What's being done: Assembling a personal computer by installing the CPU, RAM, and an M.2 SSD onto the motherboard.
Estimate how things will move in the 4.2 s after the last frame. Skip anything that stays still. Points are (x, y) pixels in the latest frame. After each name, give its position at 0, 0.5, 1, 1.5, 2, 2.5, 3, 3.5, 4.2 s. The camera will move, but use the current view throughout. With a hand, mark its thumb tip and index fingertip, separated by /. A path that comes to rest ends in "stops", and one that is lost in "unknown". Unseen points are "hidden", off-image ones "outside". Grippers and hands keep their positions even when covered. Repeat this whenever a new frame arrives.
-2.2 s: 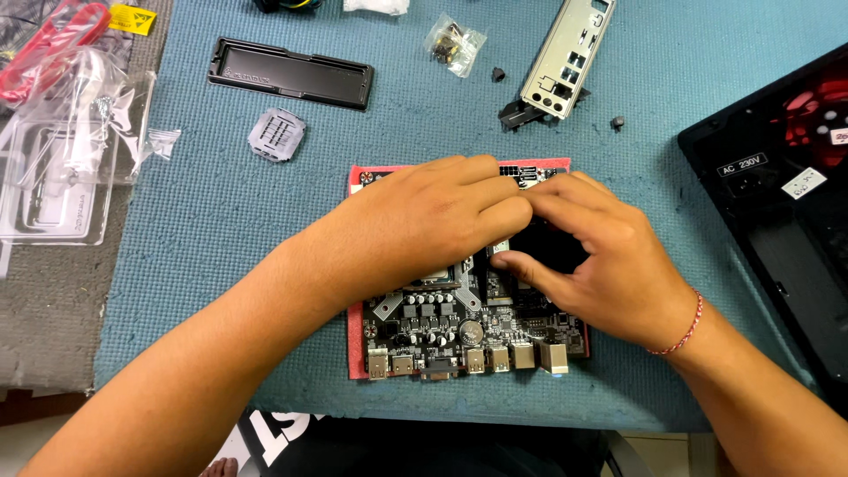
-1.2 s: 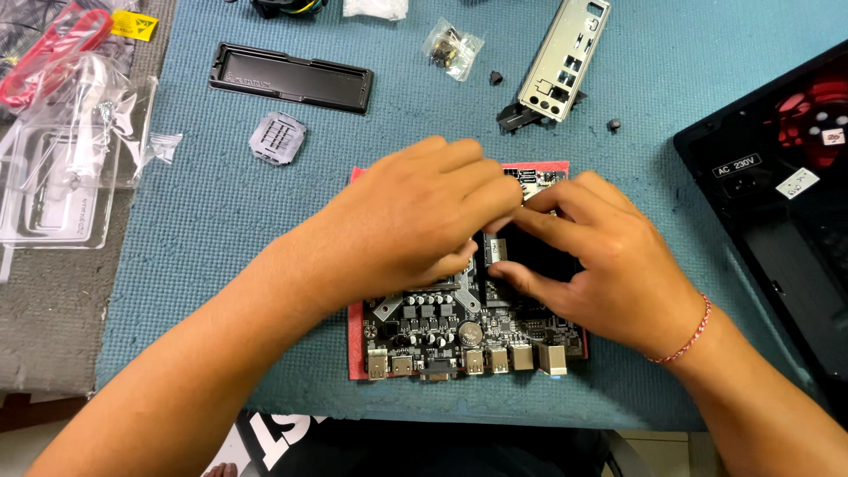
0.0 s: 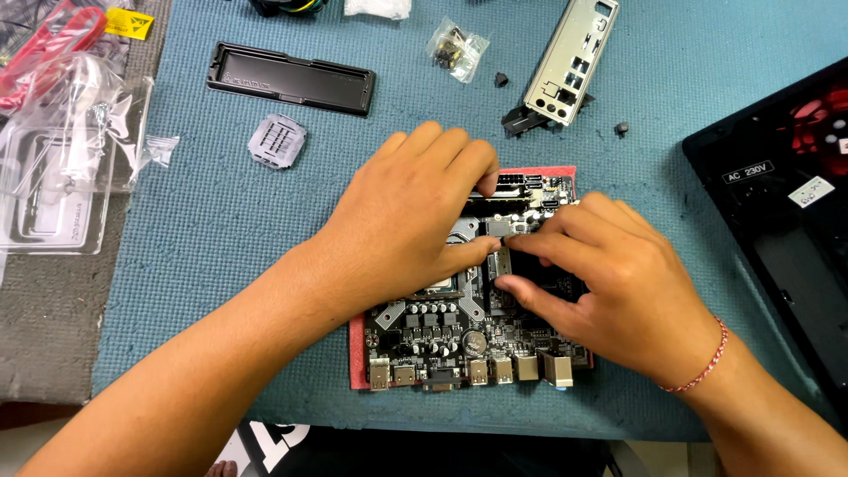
M.2 SSD stick: (500, 257) (508, 247) (504, 268) (502, 268) (504, 278) (504, 288) (638, 230) (637, 251) (564, 280)
left hand: (493, 243)/(478, 194) (486, 242)/(488, 207) (497, 231)/(482, 221) (499, 242)/(480, 236) (501, 239)/(479, 237) (491, 232)/(472, 232) (479, 205)/(476, 200) (487, 221)/(467, 223) (429, 131)/(434, 126)
right hand: (502, 279)/(510, 244) (508, 259)/(519, 248) (508, 228)/(510, 239) (504, 221)/(507, 241) (501, 217)/(502, 239) (505, 204)/(502, 223) (634, 131)/(616, 168) (614, 191)/(636, 215) (575, 204)/(563, 159)

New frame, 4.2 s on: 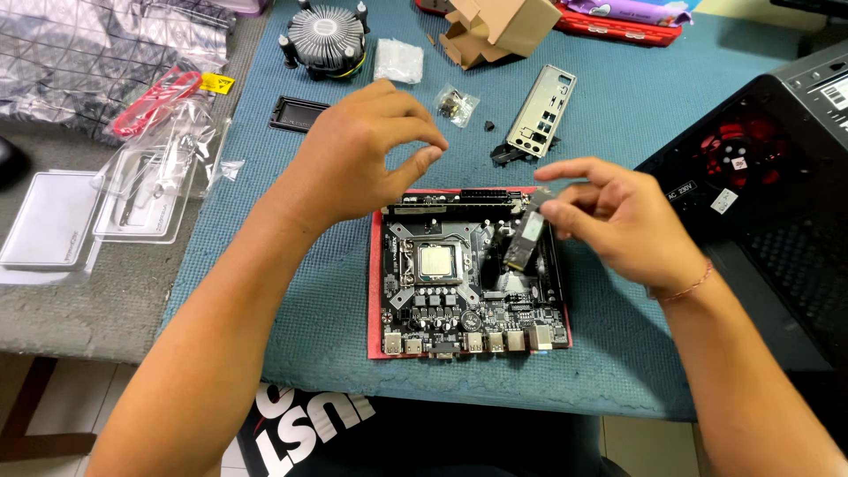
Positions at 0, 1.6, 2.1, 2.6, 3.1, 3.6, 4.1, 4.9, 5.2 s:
M.2 SSD stick: (529, 231) hidden hidden (483, 295) stops
yellow and black screwdriver: hidden hidden hidden hidden hidden hidden (291, 80) (573, 190) (566, 198)

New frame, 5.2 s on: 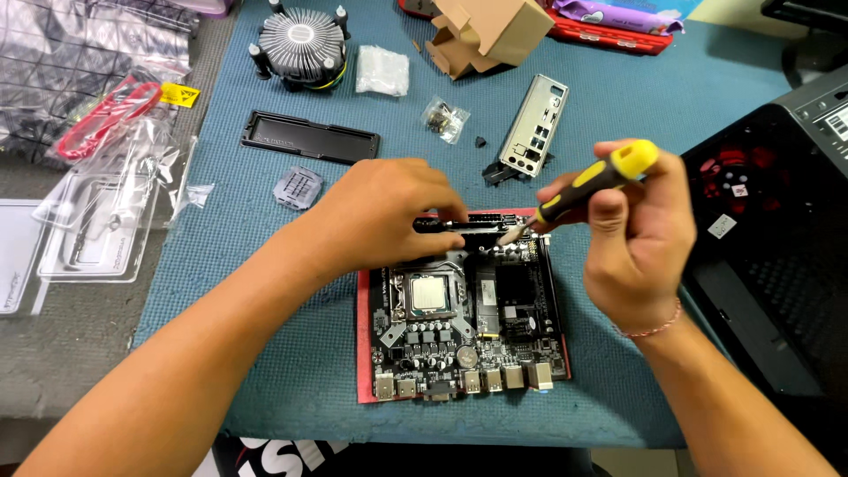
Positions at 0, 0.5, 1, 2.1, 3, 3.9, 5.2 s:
yellow and black screwdriver: (578, 191) (541, 200) (539, 204) (513, 217) (527, 208) (584, 175) (528, 214)
left hand: (461, 241)/(460, 225) (463, 228)/(459, 224) (452, 198)/(451, 199) (504, 208)/(569, 187) (601, 262)/(584, 177) (475, 214)/(497, 204) (566, 231)/(589, 191)
right hand: (606, 196)/(600, 159) (560, 203)/(562, 167) (555, 211)/(565, 172) (501, 229)/(517, 220) (504, 233)/(513, 208) (569, 194)/(598, 134) (506, 254)/(527, 199)

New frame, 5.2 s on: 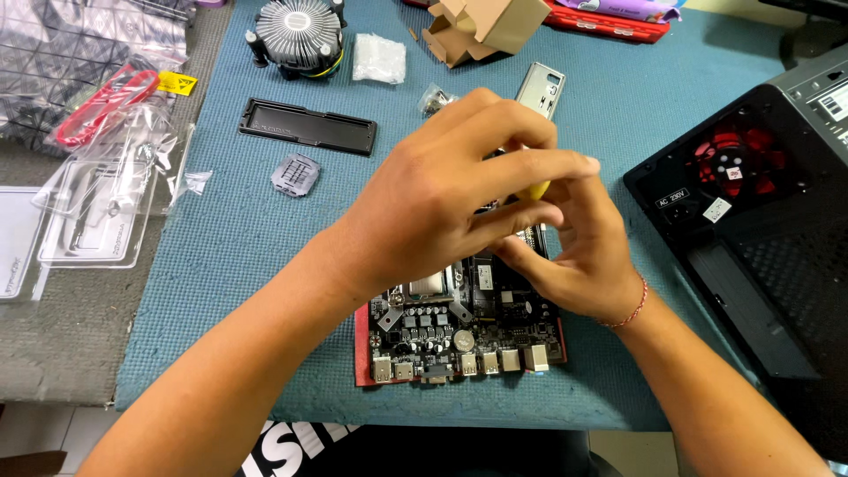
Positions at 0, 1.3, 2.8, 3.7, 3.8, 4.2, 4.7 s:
yellow and black screwdriver: (526, 193) (541, 175) (519, 190) (611, 142) (609, 142) (613, 151) (612, 159)
tiny mounting screw: hidden hidden hidden (498, 196) (496, 188) (514, 203) (386, 207)
left hand: (563, 206)/(586, 164) (464, 197)/(481, 192) (575, 223)/(575, 138) (482, 186)/(506, 188) (486, 188)/(506, 186) (511, 217)/(518, 211) (312, 180)/(316, 187)
right hand: (504, 235)/(525, 180) (524, 198)/(533, 144) (499, 214)/(509, 194) (600, 152)/(616, 103) (603, 148)/(622, 98) (619, 161)/(627, 109) (616, 173)/(637, 132)

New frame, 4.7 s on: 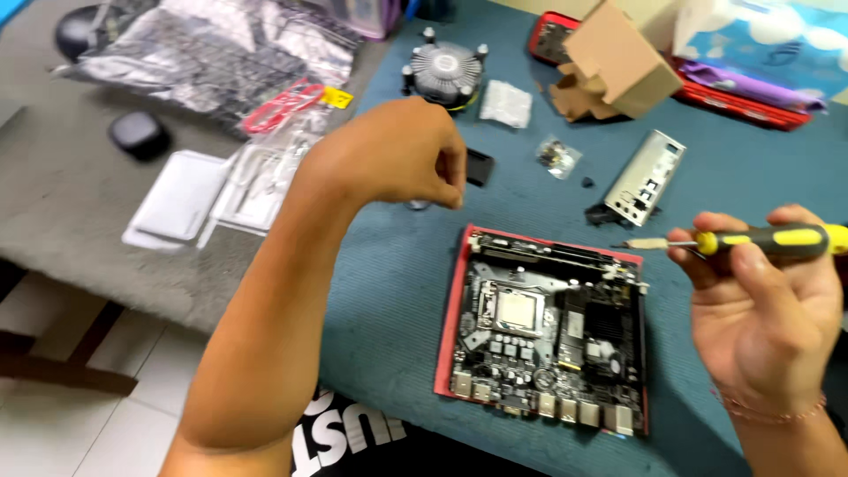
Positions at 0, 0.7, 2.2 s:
M.2 SSD stick: (572, 331) (572, 331) (567, 357)
yellow and black screwdriver: (742, 242) (679, 244) (744, 286)
tiny mounting screw: (505, 239) (384, 218) (384, 218)
left hand: (443, 201)/(446, 208) (385, 205)/(364, 200) (547, 362)/(565, 355)
right hand: (745, 257)/(776, 221) (710, 244)/(699, 227) (720, 264)/(733, 236)

